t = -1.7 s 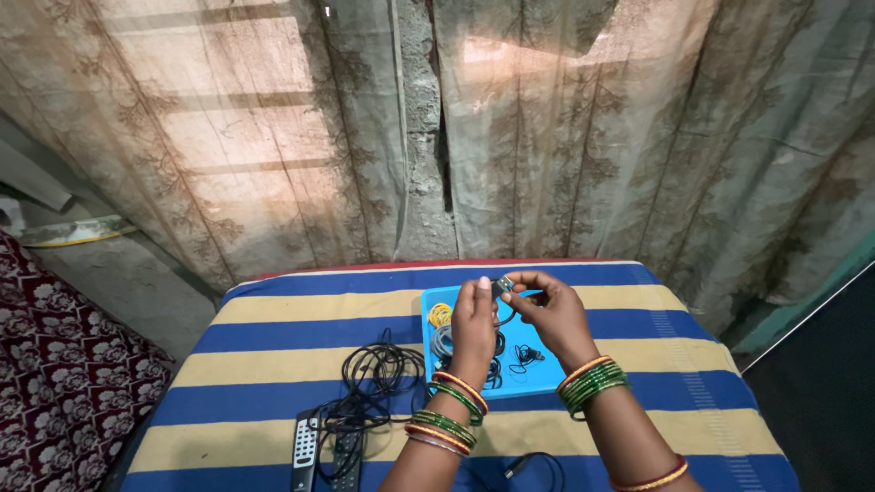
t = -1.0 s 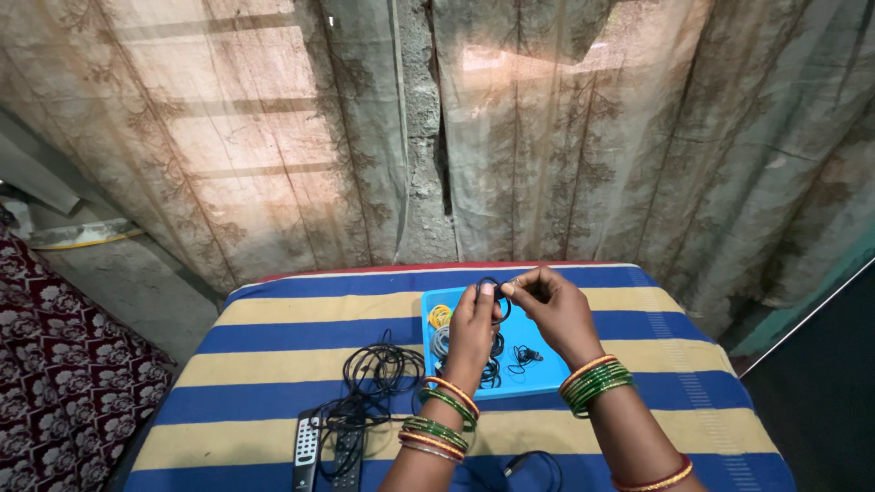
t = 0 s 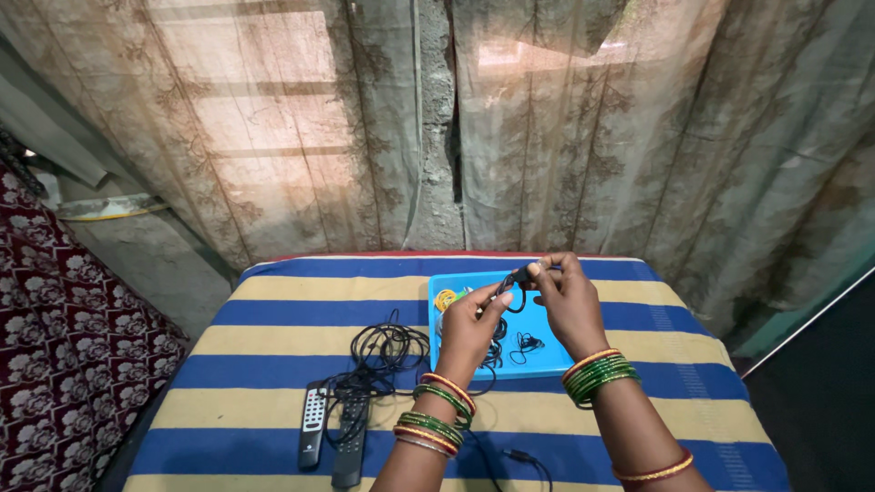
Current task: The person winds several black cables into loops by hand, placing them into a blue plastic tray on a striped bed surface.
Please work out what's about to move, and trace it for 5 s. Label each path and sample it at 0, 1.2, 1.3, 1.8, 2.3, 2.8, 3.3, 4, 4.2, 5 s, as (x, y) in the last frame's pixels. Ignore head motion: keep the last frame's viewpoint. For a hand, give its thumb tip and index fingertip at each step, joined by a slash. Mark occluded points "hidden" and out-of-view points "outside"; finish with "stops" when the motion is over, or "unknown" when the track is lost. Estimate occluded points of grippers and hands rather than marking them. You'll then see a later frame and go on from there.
black USB cable: (511, 290) (486, 297) (485, 297) (488, 294) (494, 301) (486, 302) (484, 291) (491, 296) (491, 293) (481, 271)
left hand: (509, 297)/(508, 283) (476, 301)/(466, 308) (476, 303)/(466, 313) (478, 289)/(471, 291) (487, 292)/(485, 286) (480, 293)/(478, 285) (486, 286)/(484, 269) (489, 287)/(494, 277) (482, 284)/(498, 280) (476, 275)/(481, 260)
right hand: (532, 267)/(541, 268) (519, 280)/(528, 279) (520, 281)/(529, 279) (509, 287)/(500, 282) (499, 298)/(503, 296) (495, 295)/(499, 299) (500, 282)/(498, 287) (501, 287)/(504, 294) (507, 280)/(504, 286) (504, 269)/(490, 280)

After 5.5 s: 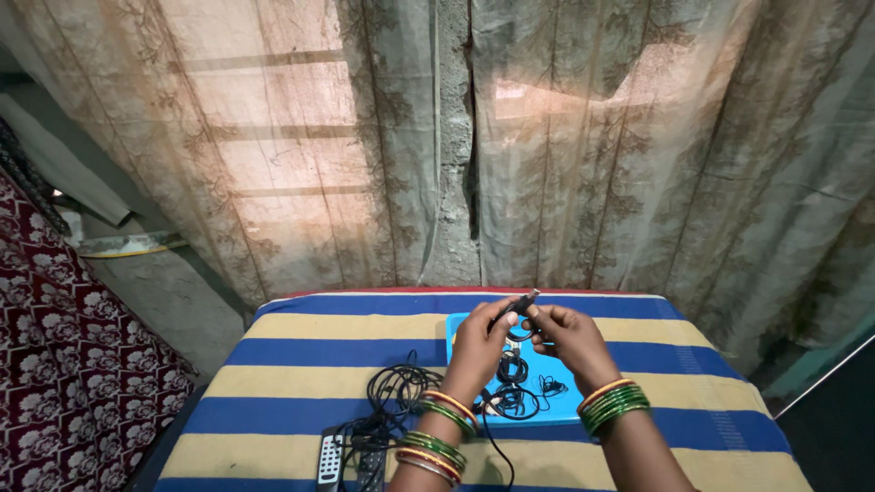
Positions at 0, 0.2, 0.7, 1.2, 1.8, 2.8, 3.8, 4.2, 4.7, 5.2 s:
black USB cable: (520, 316) (517, 310) (528, 325) (528, 342) (523, 328) (524, 328) (524, 308) (517, 310) (519, 310) (493, 308)
left hand: (514, 317)/(513, 299) (514, 320)/(509, 297) (505, 322)/(519, 301) (519, 333)/(519, 305) (509, 316)/(508, 296) (511, 318)/(516, 295) (509, 312)/(529, 301) (497, 308)/(514, 323) (498, 317)/(515, 309) (471, 308)/(482, 311)
right hand: (533, 310)/(525, 319) (537, 304)/(527, 317) (556, 290)/(537, 300) (523, 333)/(519, 322) (529, 318)/(527, 314) (527, 319)/(530, 311) (542, 311)/(531, 316) (531, 315)/(526, 324) (539, 307)/(531, 314) (506, 354)/(504, 335)

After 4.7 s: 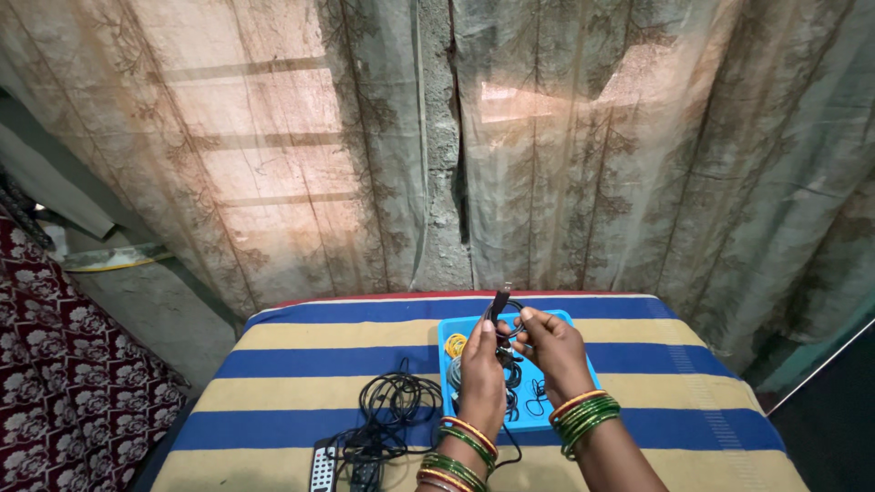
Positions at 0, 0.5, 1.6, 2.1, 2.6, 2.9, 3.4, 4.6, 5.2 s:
black USB cable: (507, 316) (481, 314) (502, 338) (512, 340) (512, 336) (519, 330) (526, 325) (494, 311) (509, 325)
left hand: (486, 323)/(503, 314) (460, 314)/(471, 317) (477, 335)/(491, 343) (489, 340)/(502, 339) (494, 333)/(511, 326) (508, 327)/(506, 316) (511, 324)/(508, 304) (482, 318)/(489, 310) (497, 330)/(501, 320)
right hand: (527, 312)/(520, 319) (494, 361)/(493, 341) (521, 339)/(530, 317) (532, 336)/(521, 322) (532, 327)/(523, 319) (539, 321)/(531, 312) (540, 314)/(532, 306) (531, 315)/(523, 326) (527, 311)/(524, 299)

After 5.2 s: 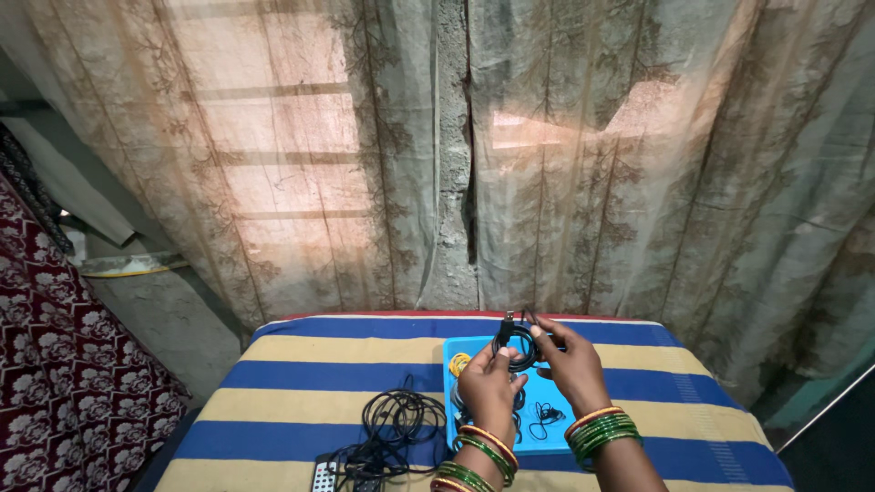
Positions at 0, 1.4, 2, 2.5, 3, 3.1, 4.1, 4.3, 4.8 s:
black USB cable: (515, 344) (526, 344) (496, 332) (499, 340) (507, 343) (508, 344) (517, 347) (520, 347) (508, 347)
left hand: (504, 349)/(507, 340) (517, 350)/(508, 333) (484, 333)/(485, 328) (489, 344)/(491, 351) (499, 351)/(499, 356) (501, 351)/(499, 356) (495, 342)/(493, 332) (489, 337)/(488, 331) (486, 337)/(488, 331)
right hand: (534, 331)/(531, 320) (542, 336)/(531, 323) (544, 328)/(537, 354) (529, 348)/(525, 343) (527, 341)/(523, 325) (528, 341)/(524, 325) (538, 341)/(527, 326) (538, 340)/(532, 323) (525, 343)/(520, 324)

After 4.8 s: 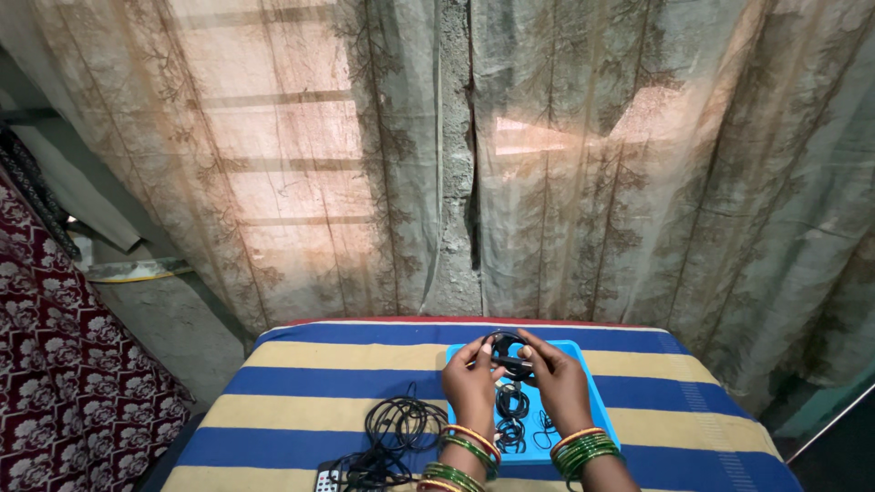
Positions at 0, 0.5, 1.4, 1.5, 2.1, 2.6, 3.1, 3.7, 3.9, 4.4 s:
black USB cable: (510, 354) (513, 357) (502, 361) (502, 361) (504, 365) (508, 368) (508, 369) (482, 359) (484, 357) (494, 354)
left hand: (487, 344)/(489, 337) (493, 352)/(492, 348) (480, 333)/(478, 336) (477, 339)/(475, 341) (479, 349)/(479, 351) (499, 359)/(481, 359) (492, 358)/(504, 358) (469, 354)/(478, 356) (473, 351)/(477, 351) (483, 350)/(478, 334)
right hand: (526, 350)/(522, 330) (530, 349)/(523, 334) (519, 356)/(509, 342) (517, 356)/(507, 342) (518, 357)/(507, 344) (521, 355)/(507, 347) (524, 353)/(507, 346) (509, 355)/(505, 350) (512, 351)/(504, 345) (510, 353)/(518, 347)

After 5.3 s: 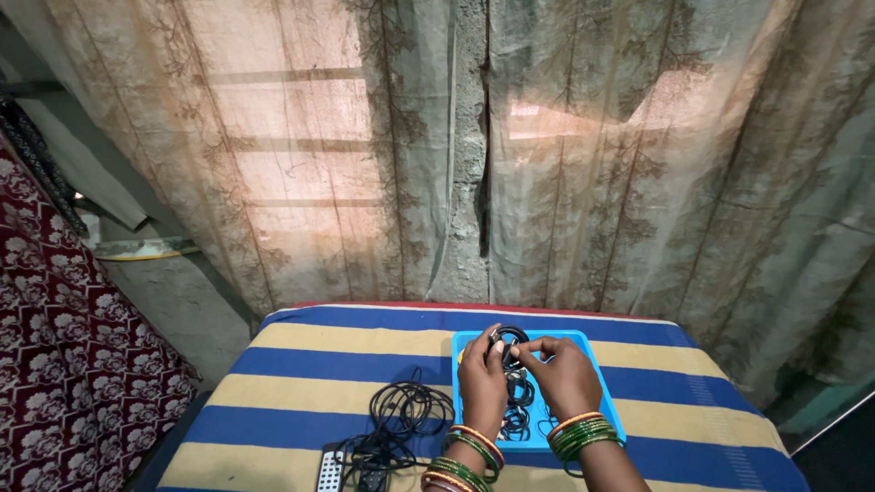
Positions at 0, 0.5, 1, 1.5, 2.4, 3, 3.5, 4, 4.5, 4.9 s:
left hand: (499, 343)/(496, 328) (501, 342)/(499, 329) (501, 341)/(504, 332) (504, 348)/(496, 325) (502, 348)/(504, 342) (494, 355)/(505, 353) (495, 355)/(502, 356) (505, 351)/(513, 357) (484, 358)/(493, 354) (494, 367)/(505, 363)
right hand: (515, 354)/(528, 356) (519, 352)/(523, 345) (513, 356)/(524, 332) (519, 349)/(522, 328) (535, 347)/(534, 335) (532, 355)/(529, 346) (534, 355)/(528, 349) (513, 363)/(517, 343) (534, 345)/(524, 338) (523, 365)/(524, 359)

